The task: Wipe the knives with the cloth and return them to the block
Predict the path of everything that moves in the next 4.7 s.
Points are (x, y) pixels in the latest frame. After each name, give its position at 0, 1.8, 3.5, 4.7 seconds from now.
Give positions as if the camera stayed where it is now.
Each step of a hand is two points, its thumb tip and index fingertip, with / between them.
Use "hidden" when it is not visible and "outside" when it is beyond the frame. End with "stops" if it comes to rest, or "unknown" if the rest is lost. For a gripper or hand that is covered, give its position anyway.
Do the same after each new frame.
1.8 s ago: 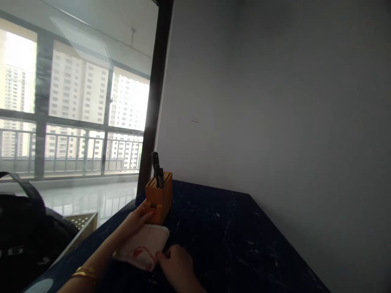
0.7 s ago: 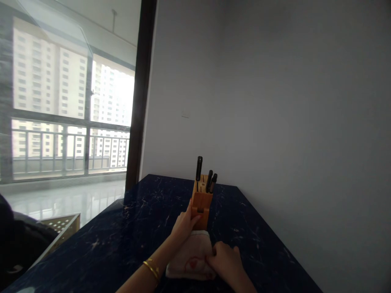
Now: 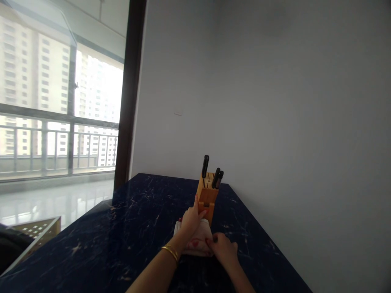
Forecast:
pale pink folded cloth: (195, 238) (187, 236) stops
black-handled cleaver: (205, 172) (203, 171) (205, 165) (169, 231)
left hand: (204, 211)/(196, 197) (168, 254)/(164, 268) (167, 257)/(162, 270) (167, 243)/(174, 243)
right hand: (210, 237)/(210, 243) (197, 207)/(208, 204) (207, 145)/(211, 146) (166, 268)/(160, 271)

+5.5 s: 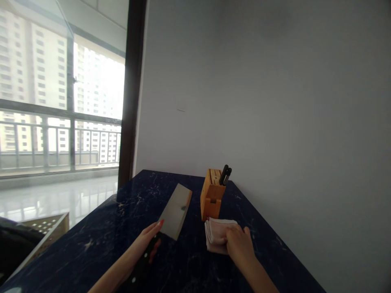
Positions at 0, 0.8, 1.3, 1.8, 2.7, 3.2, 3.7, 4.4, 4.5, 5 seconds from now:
pale pink folded cloth: (221, 234) (222, 230) (214, 233) (214, 235) (218, 229) (218, 237) (222, 238) (219, 241) (217, 244) (213, 242)
black-handled cleaver: (171, 221) (185, 250) (188, 261) (188, 258) (189, 241) (188, 247) (188, 249) (186, 250) (186, 251) (183, 250)
left hand: (163, 220)/(166, 226) (176, 245)/(174, 258) (181, 275)/(181, 265) (182, 265)/(180, 263) (182, 245)/(182, 231) (180, 252)/(179, 235) (179, 253)/(179, 236) (172, 255)/(168, 241) (172, 252)/(169, 241) (170, 250)/(166, 240)
right hand: (227, 236)/(225, 238) (217, 225)/(214, 222) (207, 230)/(202, 233) (208, 238)/(204, 227) (215, 233)/(210, 224) (210, 238)/(202, 229) (216, 234)/(211, 226) (208, 238)/(202, 233) (205, 240)/(198, 236) (201, 236)/(195, 232)

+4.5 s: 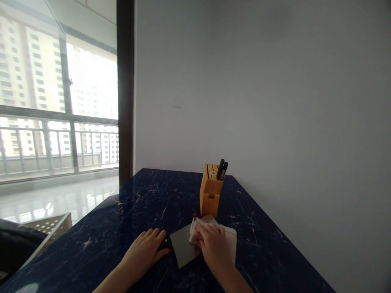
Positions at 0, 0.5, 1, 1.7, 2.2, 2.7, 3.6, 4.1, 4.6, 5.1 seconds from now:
pale pink folded cloth: (214, 238) (210, 237) (209, 236) (211, 240) (211, 245) (206, 239) (217, 228) (222, 230) (229, 242) (221, 240)
right hand: (203, 235)/(196, 231) (199, 231)/(193, 228) (197, 232)/(189, 228) (201, 235)/(193, 237) (198, 246)/(192, 244) (193, 237)/(186, 237) (208, 231)/(203, 218) (214, 230)/(212, 219) (220, 232)/(218, 232) (212, 244)/(206, 238)

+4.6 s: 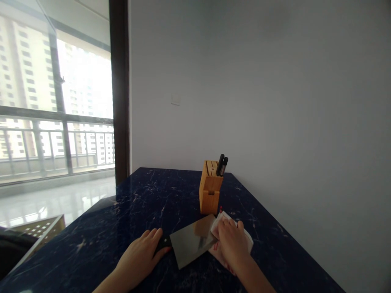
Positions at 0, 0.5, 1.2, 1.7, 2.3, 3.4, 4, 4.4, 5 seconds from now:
pale pink folded cloth: (231, 239) (223, 237) (207, 238) (202, 240) (202, 238) (202, 240) (203, 240) (202, 241) (203, 249)
black-handled cleaver: (186, 244) (185, 246) (180, 251) (178, 256) (178, 254) (178, 255) (179, 255) (177, 256) (178, 237)
right hand: (222, 229)/(219, 229) (213, 241)/(207, 236) (193, 238)/(184, 232) (186, 244)/(174, 243) (185, 242)/(175, 233) (186, 246)/(175, 235) (186, 247)/(174, 236) (186, 248)/(174, 233) (190, 261)/(184, 263)

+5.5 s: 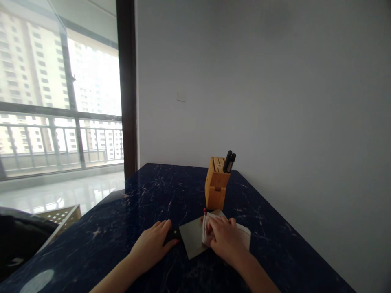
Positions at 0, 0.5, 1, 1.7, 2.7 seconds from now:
pale pink folded cloth: (225, 234) (233, 233) (219, 232) (209, 233) (210, 235)
black-handled cleaver: (192, 237) (194, 236) (189, 239) (181, 237) (179, 235)
right hand: (216, 236)/(210, 231) (223, 223)/(219, 217) (204, 231)/(196, 229) (190, 228)/(185, 229) (189, 235)/(186, 237)

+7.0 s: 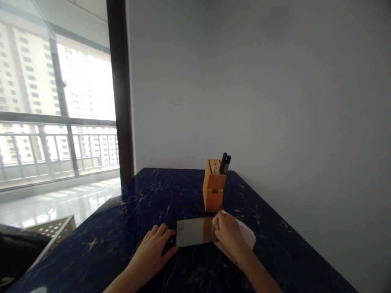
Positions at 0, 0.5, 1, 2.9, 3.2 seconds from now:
pale pink folded cloth: (234, 233) (229, 230) (218, 231) (229, 226) (230, 227)
right hand: (219, 226)/(215, 219) (214, 228)/(209, 224) (203, 231)/(198, 231) (222, 226)/(215, 221) (224, 225)/(215, 220)

